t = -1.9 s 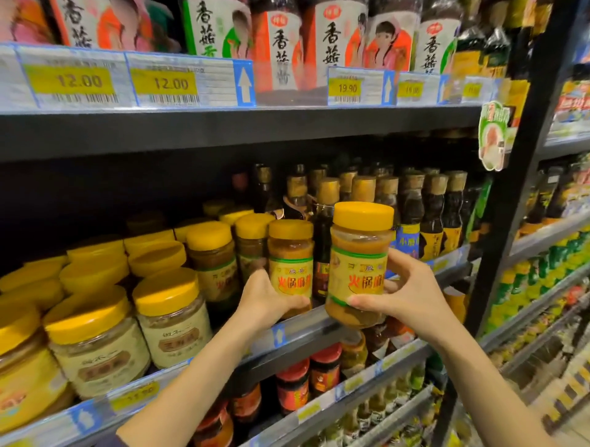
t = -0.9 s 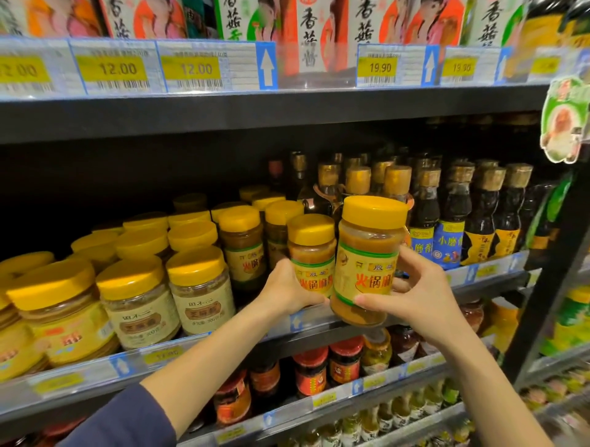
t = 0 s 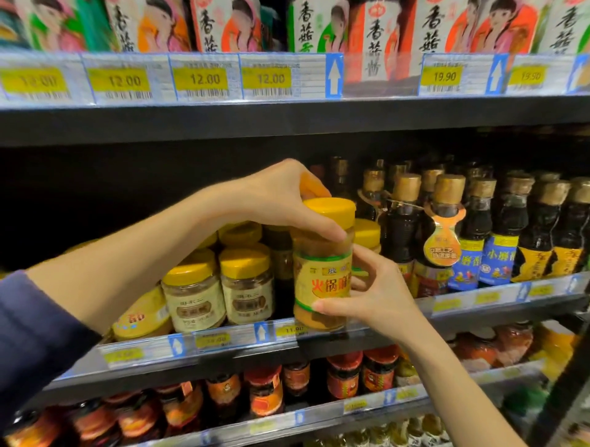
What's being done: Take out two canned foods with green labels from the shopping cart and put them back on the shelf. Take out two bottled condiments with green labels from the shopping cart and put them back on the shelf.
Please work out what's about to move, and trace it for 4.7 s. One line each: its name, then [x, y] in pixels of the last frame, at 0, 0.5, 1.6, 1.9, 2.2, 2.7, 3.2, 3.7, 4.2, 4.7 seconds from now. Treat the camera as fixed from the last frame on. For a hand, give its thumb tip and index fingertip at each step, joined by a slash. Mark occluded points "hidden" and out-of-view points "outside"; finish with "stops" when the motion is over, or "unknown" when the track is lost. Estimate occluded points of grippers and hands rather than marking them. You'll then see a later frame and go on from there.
yellow-lidded sesame paste jar with green-edged label: [324, 265] [308, 250] [301, 269] [310, 274] [305, 284] hidden hidden hidden hidden hidden
left hand: [351, 230]/[339, 204] [331, 219]/[322, 189] [312, 255]/[313, 213] [313, 265]/[312, 220] [232, 339]/[234, 285] unknown
right hand: [315, 307]/[322, 246] [347, 313]/[353, 262] [372, 347]/[372, 305] [379, 359]/[379, 308] [330, 370]/[325, 309] outside unknown

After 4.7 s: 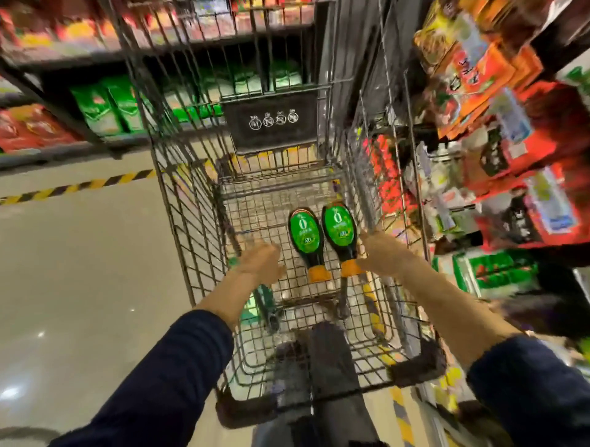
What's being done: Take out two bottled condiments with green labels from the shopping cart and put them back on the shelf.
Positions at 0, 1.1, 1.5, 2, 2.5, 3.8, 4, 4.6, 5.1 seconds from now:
green-label oyster sauce bottle with orange cap: [308, 241] [307, 238] [305, 238] [294, 228] [268, 144] hidden hidden hidden hidden
green-label oyster sauce bottle with orange cap: [341, 235] [339, 235] [336, 236] [329, 223] [332, 145] hidden hidden hidden hidden
left hand: [284, 267]/[275, 256] [322, 252]/[297, 244] [319, 252]/[305, 247] [308, 240]/[292, 240] [289, 165]/[256, 162] unknown
right hand: [355, 260]/[363, 241] [332, 247]/[354, 231] [327, 246]/[348, 236] [319, 236]/[329, 227] [326, 173]/[338, 145] unknown

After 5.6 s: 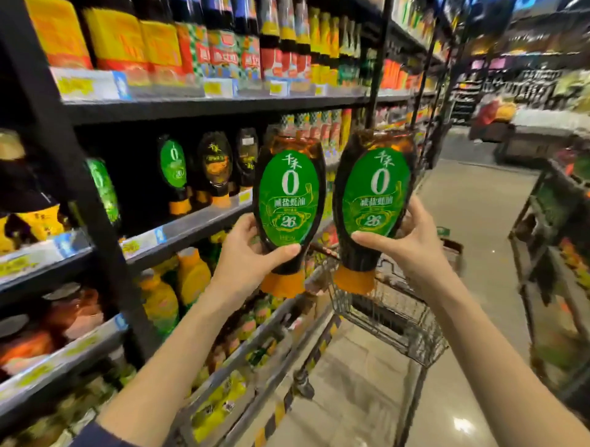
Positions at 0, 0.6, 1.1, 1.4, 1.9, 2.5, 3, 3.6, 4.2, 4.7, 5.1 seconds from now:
green-label oyster sauce bottle with orange cap: [289, 206] [217, 164] [173, 158] [155, 164] [150, 186] [139, 192] [135, 192] [149, 182] stops
green-label oyster sauce bottle with orange cap: [372, 205] [270, 154] [223, 147] [202, 155] [192, 173] [184, 177] [181, 178] [188, 173] [186, 172] [186, 172] [195, 167]
left hand: [304, 248]/[280, 213] [230, 189]/[211, 170] [192, 181]/[167, 163] [175, 187]/[151, 166] [168, 206]/[143, 186] [166, 205]/[130, 200] [159, 208]/[130, 208] [169, 211]/[148, 201] [207, 193]/[161, 181] [198, 196]/[163, 192] [180, 193]/[161, 192]
right hand: [353, 236]/[375, 192] [261, 175]/[264, 151] [217, 171]/[219, 144] [200, 179]/[201, 152] [192, 194]/[193, 168] [185, 195]/[182, 173] [182, 193]/[181, 177] [209, 183]/[199, 169] [187, 145]/[169, 129] [188, 142]/[170, 132] [170, 145]/[151, 127]

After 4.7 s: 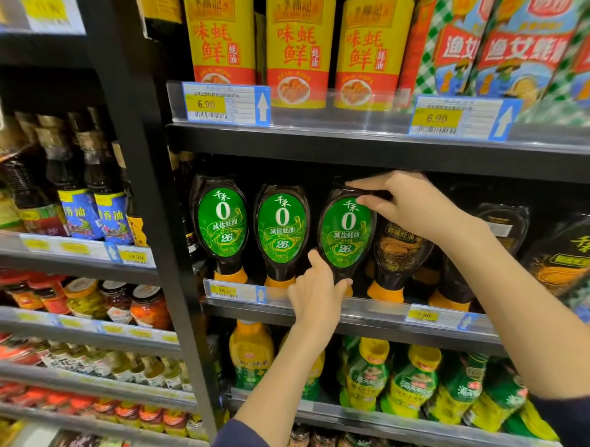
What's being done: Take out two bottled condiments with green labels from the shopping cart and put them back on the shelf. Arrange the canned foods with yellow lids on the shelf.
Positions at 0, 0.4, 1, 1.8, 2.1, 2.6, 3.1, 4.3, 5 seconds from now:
left hand: [347, 273]/[309, 245] [307, 263]/[289, 249] [294, 268]/[251, 247] [281, 271]/[254, 242] [246, 323]/[246, 275] outside unknown
right hand: [358, 198]/[344, 177] [318, 198]/[314, 166] [276, 192]/[278, 173] [293, 212]/[291, 167] [298, 293]/[296, 236] [129, 438]/[150, 348] outside outside outside

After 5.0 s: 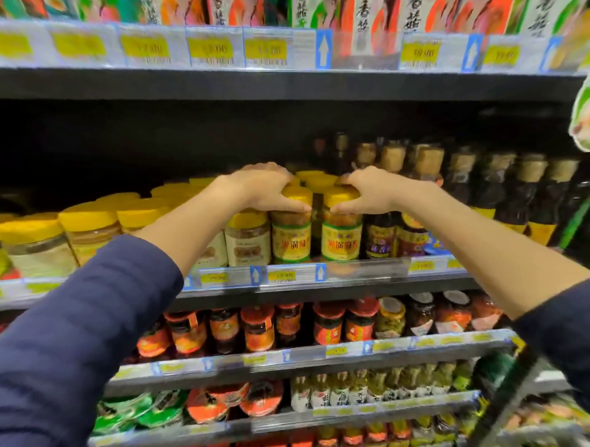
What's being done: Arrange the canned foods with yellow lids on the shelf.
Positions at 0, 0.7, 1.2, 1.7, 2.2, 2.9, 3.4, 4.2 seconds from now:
yellow-lidded sesame paste jar with green-edged label: [341, 226] [340, 225] [340, 225] [339, 225] [321, 229] stops
yellow-lidded jar with cream label: [210, 247] [210, 247] [210, 247] [210, 247] [197, 237] [199, 239] [195, 239] [193, 238]
yellow-lidded jar with cream label: [247, 239] [247, 239] [247, 239] [247, 239] [244, 235] [244, 237] [239, 237] [230, 243]
left hand: [311, 206]/[292, 182] [309, 207]/[295, 180] [307, 209]/[293, 185] [290, 197]/[273, 175] [199, 223]/[199, 192] [200, 230]/[211, 198] [194, 226]/[205, 192] [99, 226]/[108, 196]
right hand: [330, 208]/[342, 185] [326, 211]/[337, 183] [330, 210]/[335, 180] [319, 206]/[327, 170] [223, 220]/[244, 187] [224, 227]/[248, 196] [218, 226]/[241, 191] [114, 225]/[147, 188]

